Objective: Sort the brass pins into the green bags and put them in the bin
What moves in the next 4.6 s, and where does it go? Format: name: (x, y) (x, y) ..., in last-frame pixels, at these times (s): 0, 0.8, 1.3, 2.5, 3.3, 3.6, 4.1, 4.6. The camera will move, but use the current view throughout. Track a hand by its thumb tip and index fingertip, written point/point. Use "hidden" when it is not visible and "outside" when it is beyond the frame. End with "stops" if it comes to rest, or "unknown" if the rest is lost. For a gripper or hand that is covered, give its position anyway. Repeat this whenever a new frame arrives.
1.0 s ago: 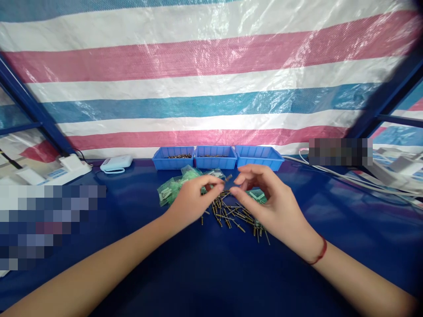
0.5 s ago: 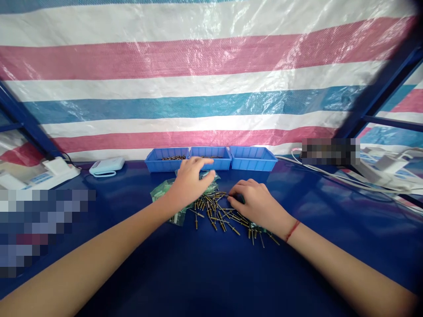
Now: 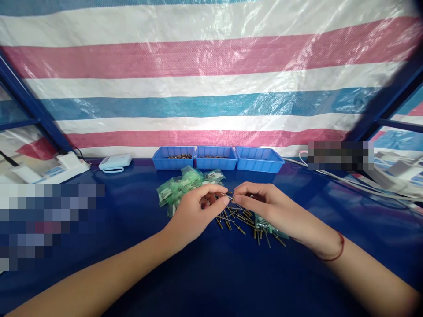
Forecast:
left hand: (226, 199)/(227, 192) (224, 196)/(227, 192) (223, 194)/(225, 191) (225, 186)/(229, 185) (219, 201)/(221, 194) (219, 200)/(222, 201) (221, 197)/(220, 200) (220, 197)/(220, 197)
right hand: (234, 196)/(234, 205) (230, 193)/(230, 200) (231, 193)/(232, 195) (233, 208)/(229, 211) (231, 201)/(228, 207) (226, 200)/(224, 205) (224, 204)/(223, 204) (225, 201)/(220, 202)

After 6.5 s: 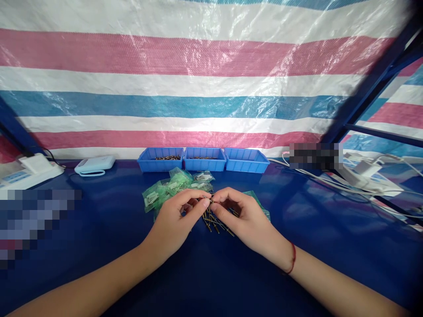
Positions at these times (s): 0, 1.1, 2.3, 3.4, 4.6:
left hand: (207, 201)/(211, 199) (210, 153)/(207, 147) (211, 198)/(211, 197) stops
right hand: (211, 204)/(212, 207) (215, 220)/(211, 210) (224, 199)/(221, 197) (216, 202)/(212, 206) (223, 199)/(223, 195)

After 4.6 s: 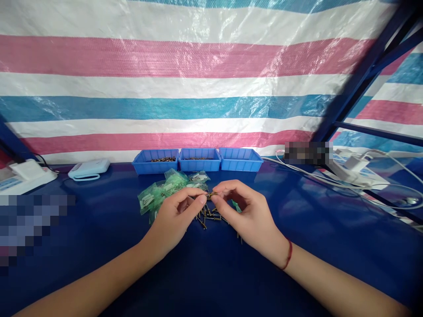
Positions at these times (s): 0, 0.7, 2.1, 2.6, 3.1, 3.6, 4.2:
left hand: (205, 197)/(207, 198) (202, 148)/(201, 146) (204, 200)/(209, 199) (206, 194)/(208, 193) (207, 194)/(209, 193) (207, 193)/(209, 193) (204, 192)/(208, 195)
right hand: (214, 199)/(214, 195) (205, 218)/(203, 210) (221, 195)/(214, 195) (215, 193)/(213, 193) (212, 198)/(209, 201) (210, 198)/(208, 204) (207, 199)/(207, 205)

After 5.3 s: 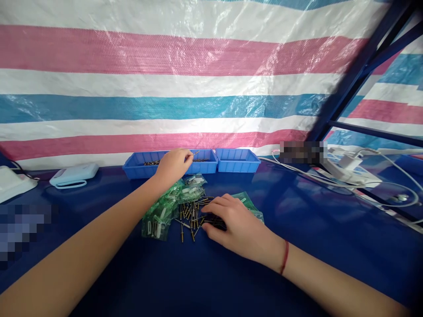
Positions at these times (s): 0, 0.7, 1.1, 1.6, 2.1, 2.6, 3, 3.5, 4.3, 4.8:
brass pin: hidden (206, 200) (197, 203) (199, 203) (199, 176) hidden hidden hidden hidden hidden
left hand: (193, 158)/(194, 161) (190, 202)/(189, 195) (192, 202)/(198, 199) (193, 205)/(199, 200) (195, 182)/(199, 182) (199, 183)/(202, 177) (196, 208)/(205, 205) (201, 209)/(206, 209) (194, 205)/(199, 203) (201, 208)/(204, 213)
right hand: (207, 222)/(203, 216) (213, 202)/(213, 208) (199, 207)/(202, 214) (200, 206)/(205, 208) (209, 206)/(209, 192) (207, 218)/(203, 222) (207, 215)/(205, 221) (207, 206)/(207, 210) (202, 205)/(204, 210) (209, 205)/(212, 201)

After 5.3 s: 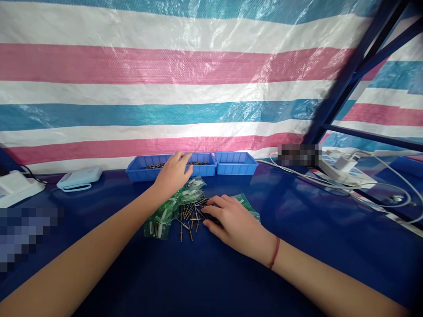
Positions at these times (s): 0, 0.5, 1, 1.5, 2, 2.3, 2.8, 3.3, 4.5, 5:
brass pin: hidden hidden (203, 208) (201, 210) (200, 207) (200, 189) hidden hidden hidden hidden
left hand: (191, 165)/(194, 157) (193, 207)/(198, 200) (200, 213)/(204, 214) (199, 214)/(202, 214) (193, 211)/(195, 204) (193, 192)/(197, 186) (194, 169)/(199, 160) (193, 208)/(195, 199) (197, 208)/(198, 208) (197, 210)/(199, 210)
right hand: (205, 221)/(201, 215) (211, 207)/(209, 212) (204, 208)/(203, 207) (202, 208)/(201, 211) (205, 204)/(202, 208) (206, 204)/(202, 201) (202, 226)/(199, 227) (210, 213)/(208, 218) (202, 213)/(198, 221) (201, 214)/(197, 222)

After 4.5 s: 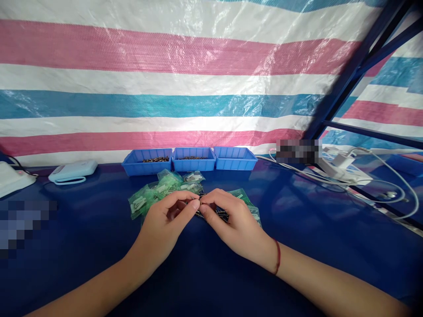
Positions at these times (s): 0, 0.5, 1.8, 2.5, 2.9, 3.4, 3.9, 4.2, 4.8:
left hand: (197, 201)/(198, 201) (197, 203)/(200, 203) (197, 152)/(194, 147) (193, 200)/(199, 198) (196, 200)/(200, 191) (199, 197)/(201, 196) (201, 200)/(202, 201) (199, 200)/(199, 198) (189, 151)/(191, 146)
right hand: (203, 206)/(198, 214) (202, 207)/(196, 215) (203, 222)/(201, 214) (203, 213)/(204, 217) (209, 201)/(206, 206) (206, 199)/(203, 199) (211, 193)/(205, 189) (209, 193)/(205, 192) (204, 220)/(203, 213)

